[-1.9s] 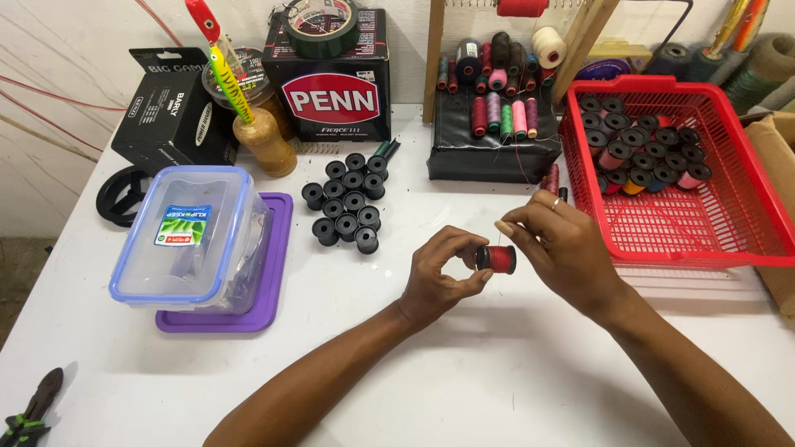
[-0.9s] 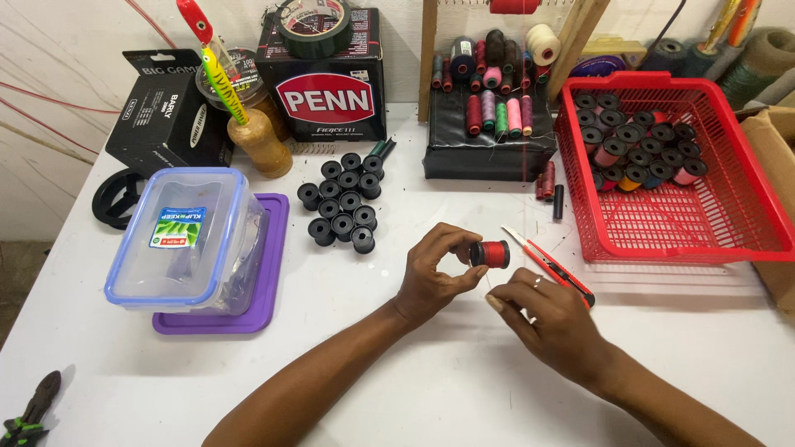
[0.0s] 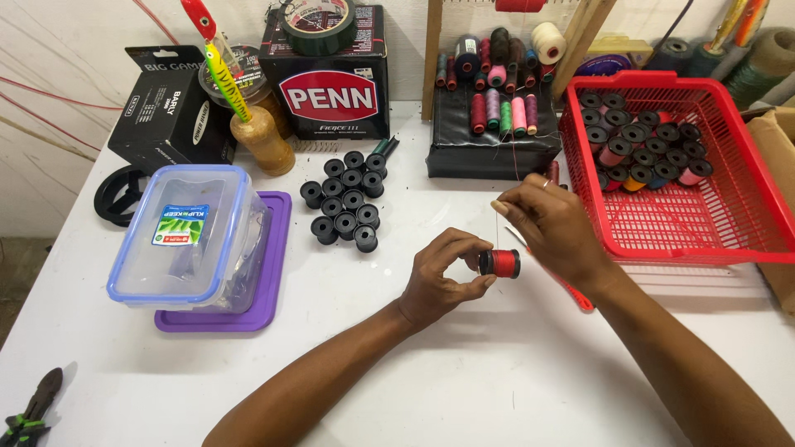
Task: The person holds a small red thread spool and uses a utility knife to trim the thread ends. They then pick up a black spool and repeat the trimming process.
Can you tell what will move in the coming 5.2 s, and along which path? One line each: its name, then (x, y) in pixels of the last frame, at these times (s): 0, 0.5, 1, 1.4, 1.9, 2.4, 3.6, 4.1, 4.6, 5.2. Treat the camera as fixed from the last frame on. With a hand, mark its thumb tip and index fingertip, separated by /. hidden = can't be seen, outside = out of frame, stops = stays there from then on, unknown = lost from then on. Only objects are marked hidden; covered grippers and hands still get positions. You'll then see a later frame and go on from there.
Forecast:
right hand: (499, 201)/(497, 207) (487, 284)/(489, 283) (518, 281)/(523, 278) (508, 214)/(509, 216) (489, 243)/(486, 246) (501, 302)/(503, 304) (510, 244)/(507, 247) (506, 241)/(506, 244) (500, 221)/(500, 221) (485, 281)/(486, 285)

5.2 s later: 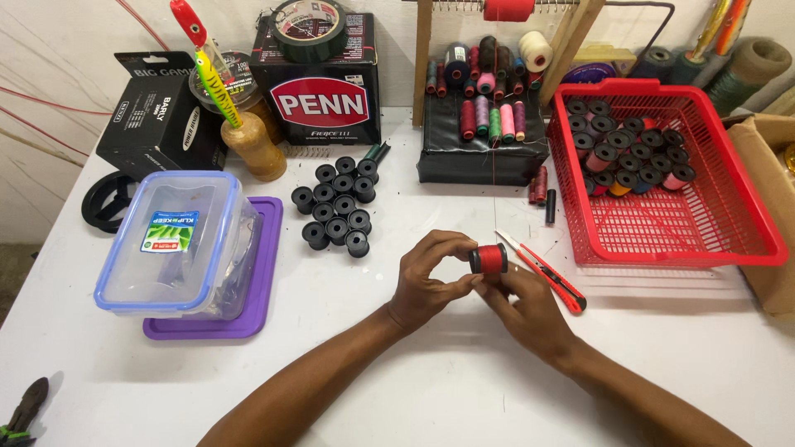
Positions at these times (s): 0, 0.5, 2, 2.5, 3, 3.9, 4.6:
left hand: (482, 275)/(472, 245) (486, 276)/(480, 253) (485, 276)/(482, 245) (483, 276)/(480, 246) (475, 263)/(469, 234) (480, 271)/(476, 239) (474, 257)/(468, 230)
right hand: (475, 285)/(476, 289) (506, 285)/(510, 279) (509, 258)/(510, 257) (487, 211)/(488, 212) (474, 290)/(474, 288) (492, 189)/(491, 192) (475, 290)/(473, 290)

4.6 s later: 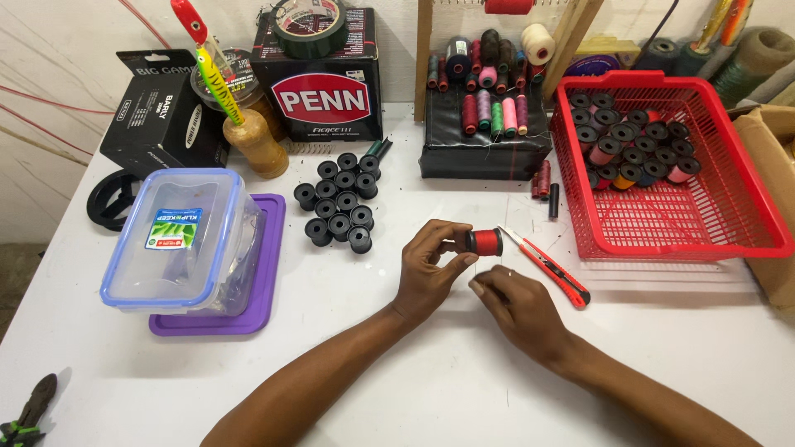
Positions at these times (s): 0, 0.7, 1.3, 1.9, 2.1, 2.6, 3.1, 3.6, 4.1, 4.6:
small black spool of red thread: (484, 242) (491, 251) (489, 248) (492, 258) (498, 262) (493, 257) (484, 244) (489, 253) (497, 255) (496, 257)
left hand: (476, 252)/(470, 225) (482, 263)/(475, 234) (480, 258)/(473, 230) (489, 270)/(482, 240) (489, 274)/(485, 243) (484, 271)/(479, 238) (475, 251)/(469, 229) (482, 258)/(475, 242) (489, 261)/(482, 241) (489, 266)/(483, 244)
right hand: (478, 285)/(476, 286) (495, 196)/(494, 198) (475, 280)/(473, 278) (509, 257)/(507, 257) (498, 225)/(499, 226) (478, 246)/(473, 247) (481, 289)/(477, 289) (486, 226)/(487, 227) (493, 223)/(490, 229) (490, 229)/(490, 235)

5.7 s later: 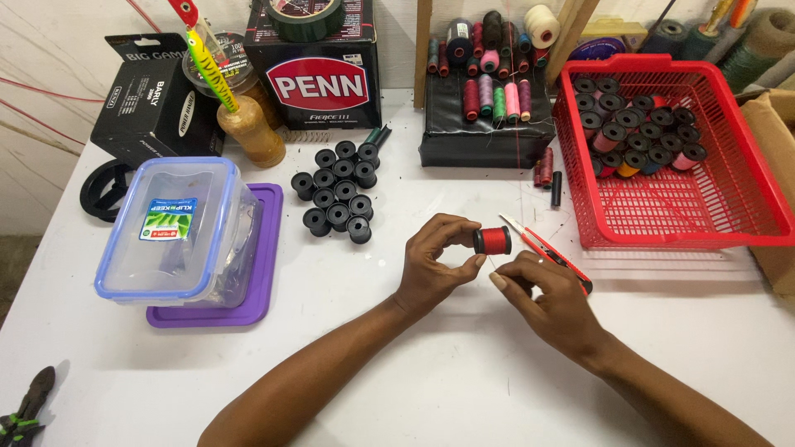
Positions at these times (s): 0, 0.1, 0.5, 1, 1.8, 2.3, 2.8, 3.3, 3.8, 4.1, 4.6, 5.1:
small black spool of red thread: (493, 241) (493, 241) (493, 245) (498, 248) (491, 240) (493, 245) (494, 248) (484, 231) (481, 230) (486, 236) (486, 239) (479, 230)
left hand: (484, 254)/(478, 226) (484, 255)/(477, 227) (490, 261)/(483, 230) (489, 263)/(485, 233) (485, 253)/(478, 225) (485, 257)/(480, 229) (487, 258)/(481, 229) (477, 243)/(469, 221) (474, 240)/(466, 221) (478, 244)/(470, 225) (478, 245)/(471, 227) (473, 239)/(467, 220)
right hand: (496, 277)/(492, 279) (504, 280)/(499, 280) (510, 246)/(510, 246) (491, 207)/(489, 210) (493, 278)/(489, 279) (497, 218)/(498, 223) (484, 211)/(480, 219) (476, 270)/(470, 269) (504, 272)/(498, 273) (500, 214)/(500, 216) (478, 196)/(475, 206) (487, 274)/(482, 275)

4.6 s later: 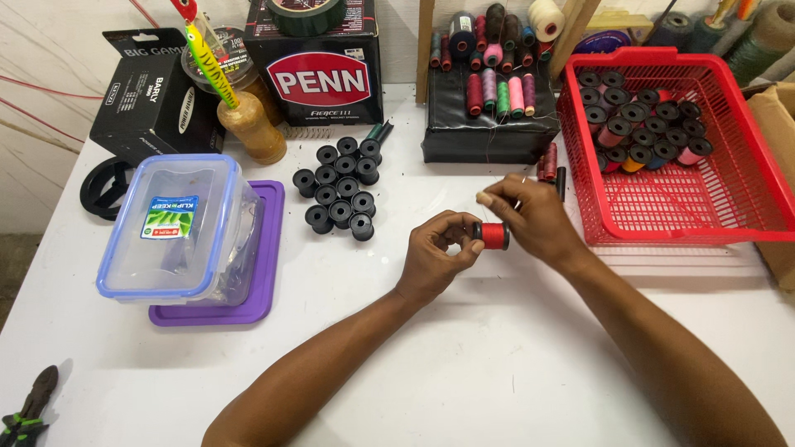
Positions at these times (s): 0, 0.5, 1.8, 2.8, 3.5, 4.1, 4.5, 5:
left hand: (484, 242)/(477, 224) (479, 236)/(472, 217) (493, 256)/(496, 227) (491, 247)/(483, 220) (495, 255)/(488, 225) (489, 246)/(482, 217) (488, 248)/(483, 222) (492, 255)/(492, 231)
right hand: (483, 192)/(480, 202) (493, 271)/(487, 272) (502, 210)/(500, 220) (500, 255)/(501, 251) (504, 195)/(506, 198) (495, 242)/(496, 246) (504, 279)/(500, 277) (509, 225)/(509, 224)

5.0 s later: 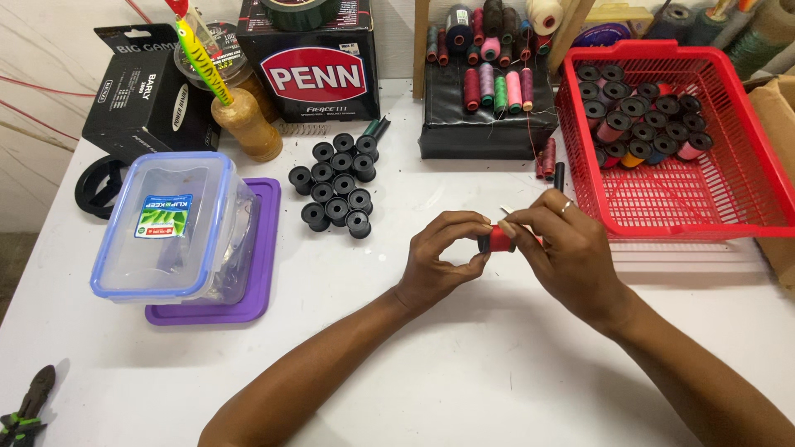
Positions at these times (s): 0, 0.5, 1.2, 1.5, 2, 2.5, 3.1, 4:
small black spool of red thread: (497, 238) (502, 242) (492, 230) (500, 242) (495, 245) (492, 246) (495, 253) (481, 233)
left hand: (488, 252)/(489, 228) (491, 253)/(493, 234) (478, 241)/(485, 230) (485, 248)/(495, 246) (505, 266)/(486, 224) (496, 259)/(488, 232) (497, 266)/(490, 237) (487, 245)/(473, 221)
right hand: (506, 221)/(505, 220) (499, 207)/(495, 210) (501, 271)/(497, 272) (518, 237)/(519, 237) (510, 232)/(506, 235) (519, 241)/(522, 238) (499, 202)/(508, 202) (502, 279)/(501, 278)

